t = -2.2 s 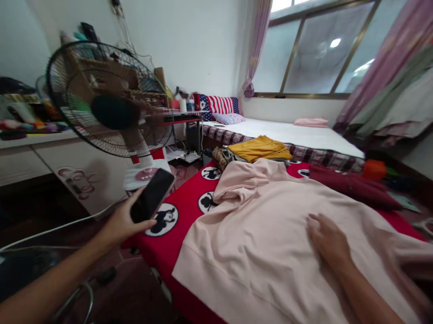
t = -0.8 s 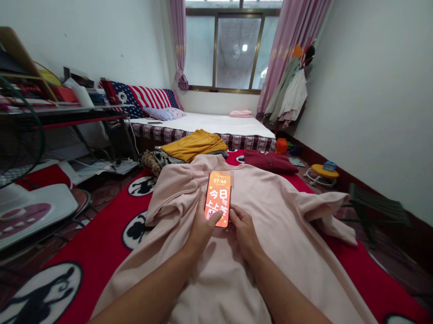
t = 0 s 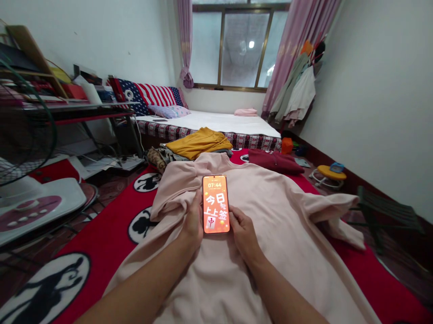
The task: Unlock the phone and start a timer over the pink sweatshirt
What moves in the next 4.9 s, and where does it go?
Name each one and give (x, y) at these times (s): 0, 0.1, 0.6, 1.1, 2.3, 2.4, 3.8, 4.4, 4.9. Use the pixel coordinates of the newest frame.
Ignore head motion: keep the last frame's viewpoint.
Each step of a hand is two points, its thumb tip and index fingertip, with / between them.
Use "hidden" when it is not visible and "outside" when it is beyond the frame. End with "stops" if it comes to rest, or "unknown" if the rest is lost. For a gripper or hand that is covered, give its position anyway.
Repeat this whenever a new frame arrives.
black smartphone: (216, 204) (215, 205) (213, 203) (214, 203) (221, 209) (220, 209) (227, 210) (218, 205) (225, 210)
right hand: (228, 212)/(221, 205) (229, 212)/(224, 201) (225, 213)/(226, 195) (223, 214)/(226, 195) (227, 215)/(234, 196) (227, 214)/(234, 196) (222, 208)/(245, 188) (221, 224)/(236, 193) (227, 209)/(243, 191)

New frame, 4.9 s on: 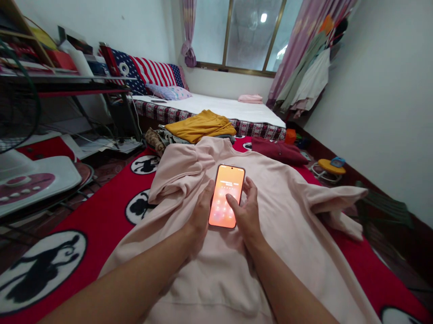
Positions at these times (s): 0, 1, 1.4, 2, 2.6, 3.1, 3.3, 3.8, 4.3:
black smartphone: (227, 196) (218, 189) (216, 189) (216, 189) (217, 189) (218, 190) (219, 190) (219, 192) (222, 194)
left hand: (213, 181)/(225, 182) (206, 173)/(217, 172) (203, 172)/(214, 172) (204, 173)/(217, 173) (205, 173)/(217, 172) (207, 173)/(219, 173) (207, 174)/(219, 174) (208, 176)/(216, 173) (209, 177)/(221, 175)
right hand: (229, 195)/(247, 178) (229, 205)/(237, 184) (225, 209)/(229, 187) (222, 212)/(225, 189) (223, 210)/(226, 190) (222, 204)/(227, 189) (224, 200)/(230, 188) (236, 196)/(240, 178) (233, 196)/(235, 177)

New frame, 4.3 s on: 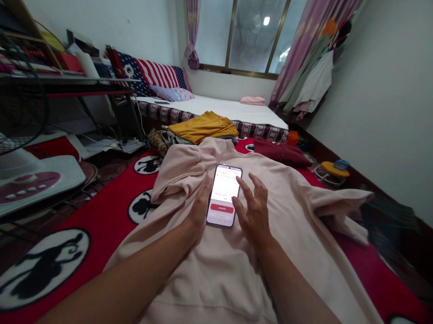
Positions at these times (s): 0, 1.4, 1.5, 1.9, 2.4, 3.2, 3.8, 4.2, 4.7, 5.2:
left hand: (212, 178)/(224, 176) (213, 178)/(222, 176) (213, 178)/(223, 176) (214, 178)/(223, 177) (213, 179)/(222, 176) (213, 178)/(220, 175) (213, 178)/(219, 175) (213, 177)/(221, 174) (227, 192)/(226, 179) (232, 209)/(228, 183)
right hand: (236, 197)/(237, 178) (231, 198)/(239, 184) (231, 199)/(238, 184) (231, 198)/(238, 184) (246, 194)/(249, 178) (250, 193)/(249, 180) (251, 192)/(247, 182) (247, 191)/(244, 184) (250, 190)/(248, 184) (261, 188)/(254, 185)

